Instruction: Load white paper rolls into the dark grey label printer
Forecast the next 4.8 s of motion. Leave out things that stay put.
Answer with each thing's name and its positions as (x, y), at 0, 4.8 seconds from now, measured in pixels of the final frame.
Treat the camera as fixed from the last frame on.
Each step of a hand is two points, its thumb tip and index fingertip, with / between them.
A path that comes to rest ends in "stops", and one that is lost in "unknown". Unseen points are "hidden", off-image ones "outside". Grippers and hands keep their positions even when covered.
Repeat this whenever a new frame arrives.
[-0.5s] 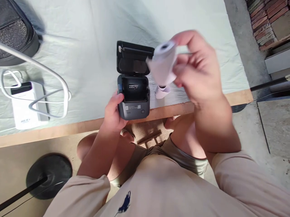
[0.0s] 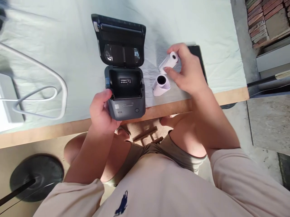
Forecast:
thin white paper roll with wide black core: (161, 84) (159, 76)
left hand: (109, 87)/(122, 88) (88, 80)/(122, 83)
right hand: (167, 72)/(164, 58) (149, 83)/(147, 70)

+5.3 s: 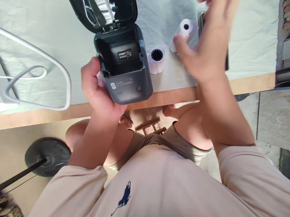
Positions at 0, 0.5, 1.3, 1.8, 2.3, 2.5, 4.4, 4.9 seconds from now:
dark grey label printer: (124, 63) (132, 67) (140, 68) (134, 77) (133, 67) (137, 72) (141, 70) (140, 70)
white paper roll with narrow core: (183, 34) (163, 23) (142, 78) hidden hidden hidden (188, 30) (181, 37)
thin white paper roll with wide black core: (156, 60) (156, 60) (156, 60) (156, 60) (156, 60) (156, 60) (156, 60) (173, 69)
left hand: (93, 51)/(118, 52) (97, 48)/(130, 60) (134, 86)/(131, 66) (118, 77)/(129, 75) (103, 52)/(131, 53) (113, 62)/(133, 63) (116, 56)/(136, 61) (115, 55)/(131, 57)
right hand: (176, 44)/(187, 10) (155, 54)/(136, 16) unknown

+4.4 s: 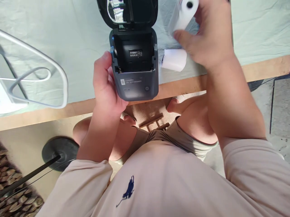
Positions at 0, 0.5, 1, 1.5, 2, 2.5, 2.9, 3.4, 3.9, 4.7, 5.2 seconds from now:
dark grey label printer: (135, 61) (135, 63) (136, 62) (139, 68) (136, 65) (143, 63) (141, 70) (139, 66) (143, 63) (148, 69) (138, 64)
white paper roll with narrow core: (184, 14) (177, 24) stops
thin white paper roll with wide black core: (174, 60) (171, 58) (202, 21) (146, 53) (136, 62) (146, 69) (145, 67) (144, 64) (143, 61) (150, 73) (202, 4)
left hand: (108, 49)/(128, 52) (108, 48)/(124, 49) (111, 50)/(130, 53) (119, 50)/(132, 52) (118, 51)/(137, 52) (142, 87)/(132, 49) (130, 67)/(135, 49) (114, 57)/(129, 61) (120, 46)/(143, 50) (138, 60)/(145, 53) (114, 51)/(135, 55)
right hand: (178, 37)/(173, 9) (177, 71)/(162, 55) (187, 29)/outside (148, 51)/(150, 52) (142, 75)/(142, 71) outside (139, 70)/(136, 40) (143, 72)/(132, 33) (166, 27)/(156, 20) (157, 74)/(154, 69) (203, 9)/outside

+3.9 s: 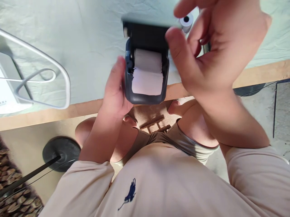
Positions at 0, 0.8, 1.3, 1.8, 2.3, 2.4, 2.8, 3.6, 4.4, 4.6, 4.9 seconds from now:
dark grey label printer: (147, 65) (152, 71) (143, 66) (129, 61) (128, 60) (127, 61) (131, 64) (135, 69) (123, 66) (132, 67) (137, 69)
white paper roll with narrow core: (186, 22) (186, 22) (186, 22) (186, 22) (186, 22) (186, 22) (186, 4) hidden (111, 78) (131, 81) hidden
thin white paper roll with wide black core: (148, 63) (153, 76) (209, 9) (159, 54) stops
left hand: (125, 49)/(147, 52) (143, 63)/(149, 56) (120, 53)/(139, 57) (99, 50)/(123, 49) (82, 52)/(121, 48) (79, 51)/(123, 50) (87, 54)/(131, 52) (105, 54)/(127, 55) (117, 81)/(115, 60) (128, 92)/(125, 57) (133, 102)/(122, 51)
right hand: (173, 32)/(161, 24) (160, 76)/(157, 71) (208, 14)/outside (156, 66)/(155, 54) (178, 29)/(186, 7) (180, 32)/(186, 6) (176, 22)/outside unknown

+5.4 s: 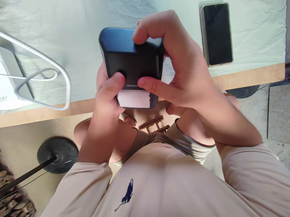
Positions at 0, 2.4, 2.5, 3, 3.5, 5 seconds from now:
dark grey label printer: (133, 66) (116, 47) (119, 46) (117, 50) (137, 69) (139, 66)
thin white paper roll with wide black core: (160, 53) (160, 53) (157, 52) (161, 45) hidden hidden
left hand: (107, 65)/(129, 56) (72, 26)/(106, 21) (87, 36)/(120, 40) (75, 38)/(107, 40) (122, 47)/(131, 55) (137, 80)/(123, 31)
right hand: (144, 75)/(127, 44) (162, 60)/(166, 28) (157, 67)/(152, 44) (161, 56)/(158, 27) unknown

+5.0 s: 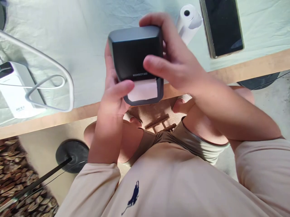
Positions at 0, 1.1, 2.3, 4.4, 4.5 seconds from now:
dark grey label printer: (137, 65) (143, 65) hidden (133, 55) (131, 57)
thin white paper roll with wide black core: hidden (145, 65) (171, 42) (169, 54) (169, 54)
left hand: (135, 80)/(119, 31) (126, 57)/(138, 54) unknown
right hand: (138, 62)/(134, 35) (153, 51)/(150, 36) (175, 61)/(167, 34) unknown

